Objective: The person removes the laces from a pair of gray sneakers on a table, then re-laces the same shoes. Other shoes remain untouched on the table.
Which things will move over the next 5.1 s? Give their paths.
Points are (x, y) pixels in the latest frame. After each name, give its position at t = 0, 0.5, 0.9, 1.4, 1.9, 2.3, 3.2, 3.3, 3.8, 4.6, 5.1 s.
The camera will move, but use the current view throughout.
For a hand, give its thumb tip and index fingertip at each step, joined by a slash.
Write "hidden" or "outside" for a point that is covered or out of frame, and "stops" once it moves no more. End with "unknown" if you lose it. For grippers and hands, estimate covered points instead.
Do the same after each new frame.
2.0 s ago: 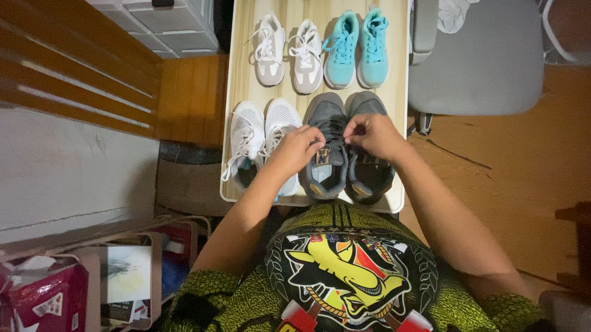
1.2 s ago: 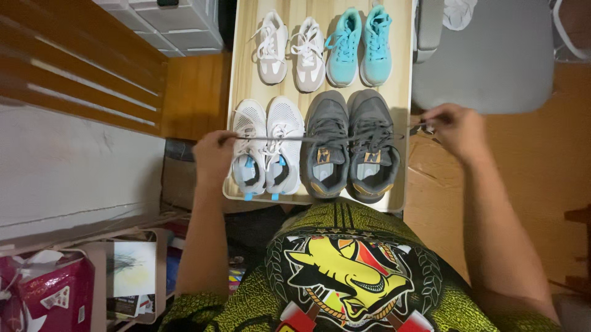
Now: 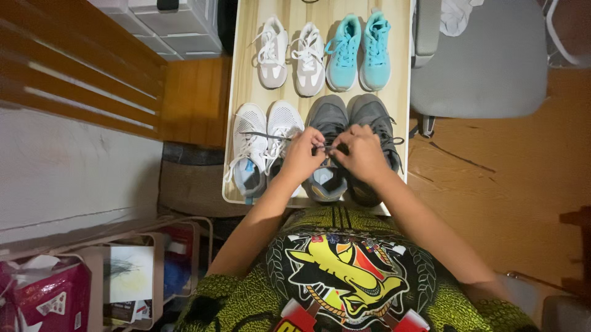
dark gray shoelace: (329, 143) (329, 135) (329, 137) (330, 139) (319, 146) (319, 143) (317, 143) (317, 143) (315, 146) (350, 133) (323, 146)
left hand: (321, 151)/(318, 140) (323, 135)/(320, 121) (269, 109)/(259, 102) (295, 130)/(275, 100) (320, 161)/(315, 152) stops
right hand: (334, 154)/(337, 147) (336, 150)/(340, 141) (383, 125)/(383, 128) (355, 131)/(353, 123) (326, 143)/(325, 138) (324, 146)/(319, 141) (329, 153)/(316, 144) (326, 151)/(310, 139) (315, 147)/(318, 142) (395, 82)/(391, 80) (318, 150)/(309, 141)

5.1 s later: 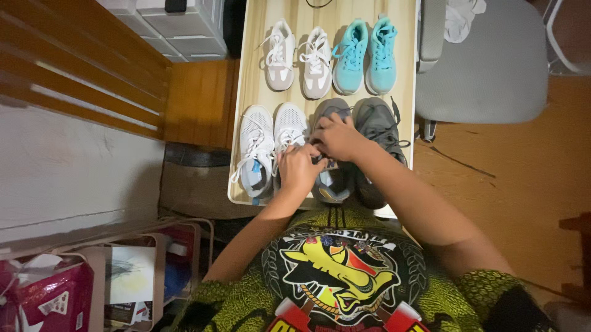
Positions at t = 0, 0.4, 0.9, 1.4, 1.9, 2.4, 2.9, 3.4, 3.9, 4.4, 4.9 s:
dark gray shoelace: (325, 148) (321, 149) (338, 128) (347, 131) (345, 128) (351, 134) (337, 128) (349, 127) (331, 130) (351, 132) (333, 123)
left hand: (325, 161)/(316, 155) (325, 162)/(317, 159) (327, 160)/(321, 152) (341, 145)/(339, 141) (335, 131)/(334, 119) (357, 137)/(352, 132) (310, 111)/(309, 109) (352, 141)/(351, 140) (307, 98)/(305, 93) (354, 146)/(358, 139) (329, 76)/(328, 75)
right hand: (320, 151)/(312, 142) (321, 154)/(316, 147) (354, 91)/(357, 81) (354, 156)/(360, 148) (349, 161)/(359, 157) (349, 159)/(359, 156) (351, 160)/(359, 158) (350, 158)/(359, 155) (353, 158)/(360, 156) (352, 157)/(361, 154) (350, 156)/(361, 150)

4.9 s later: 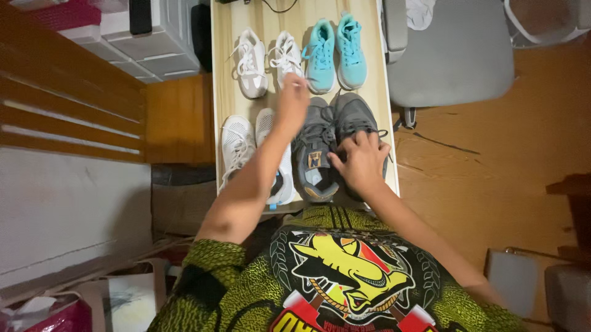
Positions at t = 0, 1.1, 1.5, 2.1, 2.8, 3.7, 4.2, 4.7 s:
dark gray shoelace: (312, 127) (315, 147) (285, 148) (310, 134) (316, 120) (324, 114) (309, 122) (317, 135)
left hand: (303, 83)/(301, 81) (308, 163)/(309, 157) (310, 172)/(310, 162) (308, 165)/(303, 158) (310, 165)/(304, 159) (309, 163)/(303, 156) (308, 146)/(299, 141) (290, 136)/(285, 135)
right hand: (332, 157)/(342, 150) (331, 153)/(323, 151) (315, 152)/(308, 147) (321, 120)/(319, 119) (327, 85)/(326, 85) (345, 75)/(342, 77) (315, 93)/(313, 92) (346, 130)/(344, 127)

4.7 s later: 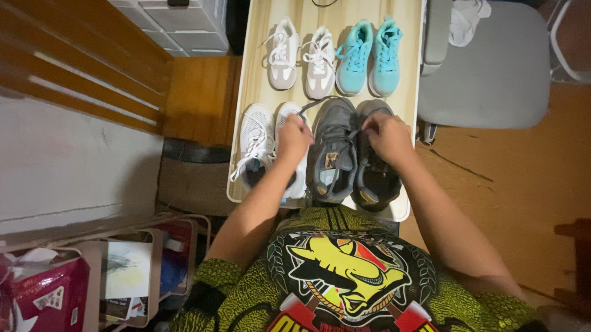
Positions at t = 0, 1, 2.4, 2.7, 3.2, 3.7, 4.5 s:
dark gray shoelace: (336, 132) (343, 130) (343, 103) (350, 96) (347, 100) (321, 114) (365, 123)
left hand: (308, 130)/(303, 128) (348, 159)/(345, 152) (342, 150)/(345, 144) (342, 150)/(345, 144) (336, 131)/(334, 102) (297, 78)/(281, 65) (338, 123)/(326, 100)
right hand: (367, 131)/(366, 128) (355, 125)/(357, 124) (368, 70)/(365, 80) (380, 79)/(379, 80) (356, 33)/(353, 21) (345, 136)/(349, 128) (442, 22)/(432, 36)

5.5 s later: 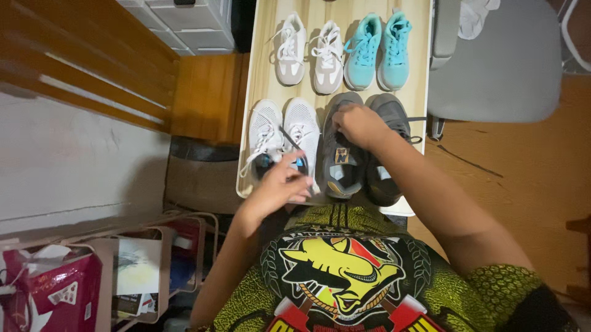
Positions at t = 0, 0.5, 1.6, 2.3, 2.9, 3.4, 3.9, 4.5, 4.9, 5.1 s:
dark gray shoelace: (331, 127) (330, 132) (348, 108) (344, 106) (331, 123) (346, 103) (348, 110) (343, 111) (346, 104) (348, 103)
gray sneaker: (344, 147) (342, 146) (340, 145) (340, 144) (338, 144) (337, 146) (334, 151) (328, 154) stops
left hand: (305, 174)/(293, 148) (335, 151)/(334, 141) (330, 155)/(330, 141) (331, 151)/(331, 141) (332, 152)/(329, 141) (330, 152)/(329, 140) (338, 135)/(342, 127) (332, 109)/(329, 114) (338, 123)/(348, 121) (343, 128)/(349, 128)
right hand: (340, 130)/(339, 126) (339, 135)/(336, 129) (380, 69)/(381, 69) (357, 101)/(355, 95) (331, 136)/(329, 132) (375, 62)/(367, 74) (363, 92)/(359, 75) (346, 154)/(354, 149) stops

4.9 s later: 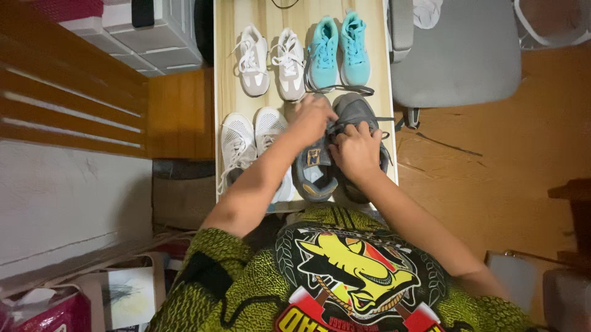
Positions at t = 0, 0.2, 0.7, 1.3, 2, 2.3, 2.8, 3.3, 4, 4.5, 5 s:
dark gray shoelace: (328, 103) (329, 102) (338, 105) (339, 104) (331, 105) (332, 102) (315, 119) (311, 100) (307, 123) (314, 125) (309, 116)
left hand: (322, 123)/(331, 119) (327, 127)/(332, 126) (336, 130)/(338, 128) (333, 129)/(339, 125) (330, 122)/(336, 123) (331, 132)/(332, 129) (285, 78)/(284, 69) (331, 123)/(330, 124) (281, 113)/(285, 102) (316, 145)/(315, 143) (312, 142)/(311, 140)
right hand: (332, 148)/(341, 144) (332, 148)/(339, 144) (332, 148)/(339, 143) (335, 147)/(342, 143) (335, 149)/(342, 145) (336, 149)/(343, 144) (336, 148)/(344, 145) (335, 146)/(341, 140) (338, 130)/(340, 123) (326, 133)/(316, 126) (320, 120)/(320, 116)

